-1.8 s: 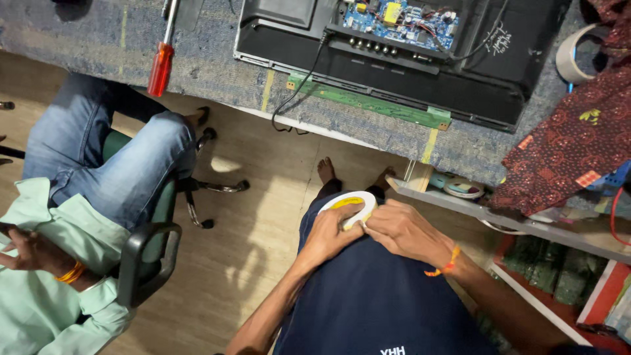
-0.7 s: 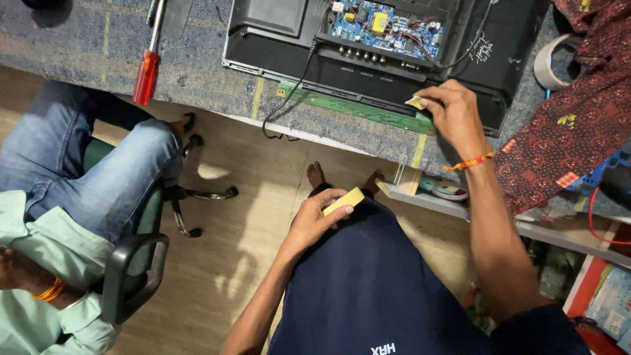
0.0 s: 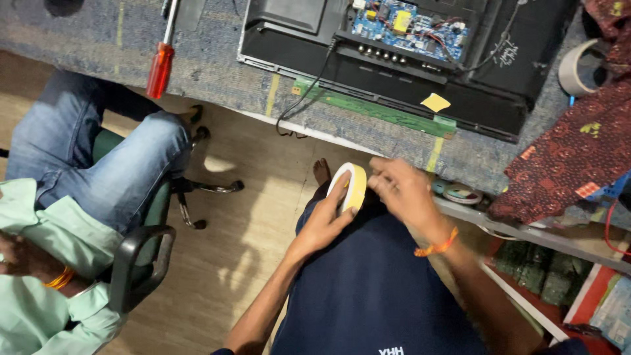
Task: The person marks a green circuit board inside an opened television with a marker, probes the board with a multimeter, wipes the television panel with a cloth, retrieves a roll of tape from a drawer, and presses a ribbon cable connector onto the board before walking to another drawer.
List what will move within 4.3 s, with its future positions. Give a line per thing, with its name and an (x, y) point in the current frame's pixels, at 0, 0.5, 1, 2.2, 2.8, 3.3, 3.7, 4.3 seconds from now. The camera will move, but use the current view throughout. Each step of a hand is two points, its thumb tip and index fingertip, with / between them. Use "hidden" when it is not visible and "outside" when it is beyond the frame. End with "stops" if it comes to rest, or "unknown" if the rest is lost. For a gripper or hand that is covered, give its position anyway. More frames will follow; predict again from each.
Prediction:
white and yellow tape roll: (347, 190) (342, 197) (313, 202) (198, 71) stops
small double-sided tape piece: hidden hidden (346, 216) (342, 95) (324, 74) stops
thin black power cable: (300, 100) (300, 100) (300, 100) (300, 100) (289, 78) (287, 83) (287, 86) (289, 90)
left hand: (354, 211)/(346, 173) (349, 219)/(340, 194) (333, 223)/(326, 211) (234, 98)/(208, 80) (270, 87)/(267, 87) (272, 89)/(269, 90) (275, 92)/(271, 93) (281, 95)/(277, 95)
right hand: (380, 175)/(379, 161) (355, 211)/(358, 208) (341, 224)/(345, 218) (337, 101)/(338, 67) (321, 73)/(329, 61) (314, 72)/(311, 66) (320, 79)/(320, 78) (314, 75)/(315, 71)

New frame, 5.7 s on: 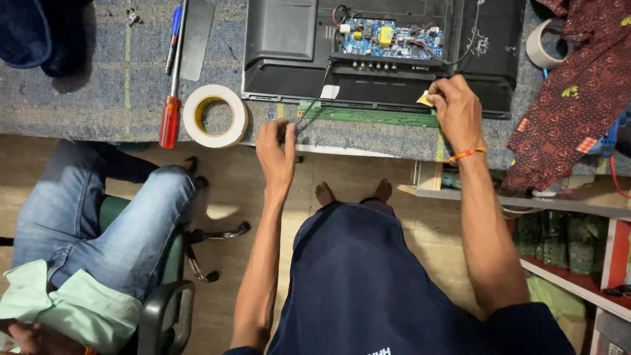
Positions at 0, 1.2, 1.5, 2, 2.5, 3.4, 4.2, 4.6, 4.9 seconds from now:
long green circuit board: (375, 115) (375, 115) (375, 115) (378, 118) (380, 108) (381, 100) stops
yellow tape backing scraps: (425, 99) (513, 134) (511, 136) (507, 140) stops
left hand: (291, 126)/(287, 122) (284, 117)/(281, 113) (287, 119)/(286, 113) (296, 119)/(298, 106) (301, 106)/(298, 97) (303, 93)/(297, 88) (307, 91)/(296, 84) (296, 90)/(296, 82) (309, 91)/(297, 82)
right hand: (430, 96)/(434, 92) (523, 127)/(525, 125) (492, 131)/(493, 123) (447, 135)/(452, 118) (452, 118)/(458, 108) (455, 104)/(462, 100) (451, 102)/(462, 100) stops

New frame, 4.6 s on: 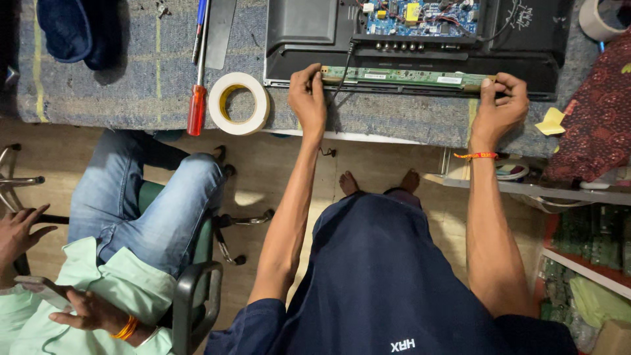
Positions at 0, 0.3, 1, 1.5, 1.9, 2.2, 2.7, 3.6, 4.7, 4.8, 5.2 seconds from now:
display cable with white connector: (513, 16) (513, 16) (513, 16) (513, 16) (513, 16) (513, 16) outside outside (447, 70) stops
left hand: (317, 73)/(318, 65) (331, 74)/(319, 65) (329, 80)/(321, 75) (324, 116)/(322, 114) (338, 105)/(336, 103) (343, 80)/(341, 77) (365, 49)/(363, 48) (343, 69)/(340, 68) (391, 72)/(393, 70) (390, 71)/(394, 69) (388, 87)/(391, 80)
right hand: (486, 81)/(497, 80) (485, 81)/(498, 79) (448, 106)/(453, 84) (522, 135)/(520, 123) (536, 62)/(538, 54) outside outside outside (419, 83)/(425, 68) (415, 82)/(419, 65) (413, 86)/(411, 72)

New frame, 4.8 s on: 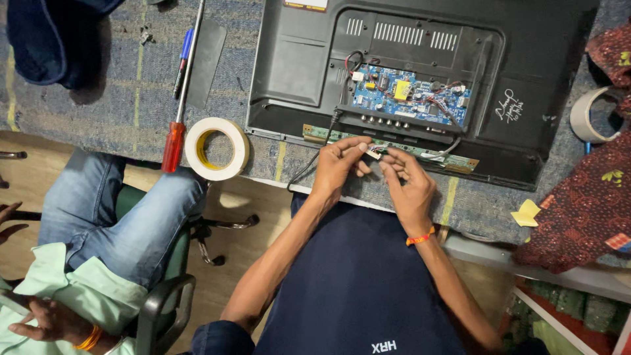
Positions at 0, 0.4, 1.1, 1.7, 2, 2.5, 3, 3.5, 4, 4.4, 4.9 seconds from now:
display cable with white connector: (420, 153) (420, 157) (415, 141) (413, 142) (412, 141) (408, 141) stops
left hand: (364, 147)/(369, 141) (359, 162)/(365, 153) (346, 148)/(347, 128) (350, 144)/(349, 132) (351, 140)/(348, 133) stops
right hand: (386, 164)/(392, 149) (383, 169)/(382, 154) (382, 141)/(376, 132) (374, 143)/(375, 137) (408, 153)/(414, 145) (431, 161)/(442, 150) (396, 160)/(400, 149) (375, 147)/(375, 137) stops

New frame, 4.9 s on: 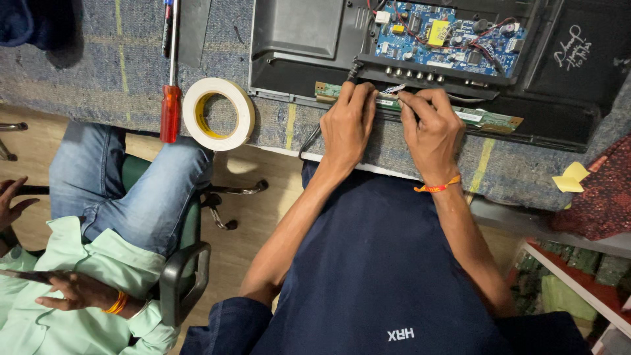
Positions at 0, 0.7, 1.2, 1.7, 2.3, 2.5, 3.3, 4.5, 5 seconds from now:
left hand: (374, 94)/(370, 89) (369, 104)/(375, 85) (366, 102)/(376, 83) (358, 104)/(374, 81) (334, 117)/(332, 100) (331, 114)/(329, 98) (323, 111)/(320, 96) (299, 129)/(295, 119) (309, 97)/(306, 86)
right hand: (399, 104)/(402, 93) (395, 103)/(400, 96) (395, 101)/(400, 91) (395, 99)/(398, 89) (483, 119)/(492, 106) (490, 104)/(491, 98) (502, 117)/(507, 104) outside outside

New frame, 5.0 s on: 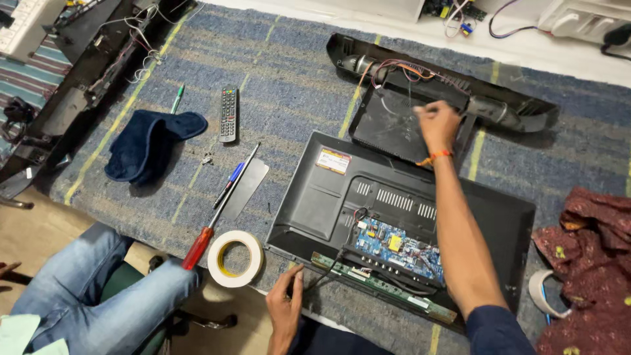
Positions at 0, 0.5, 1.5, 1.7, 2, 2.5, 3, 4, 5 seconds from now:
left hand: (298, 276)/(298, 266) (328, 310)/(299, 278) outside outside outside outside outside outside outside
right hand: (419, 110)/(432, 108) (345, 276)/(336, 260) outside outside outside outside outside outside outside

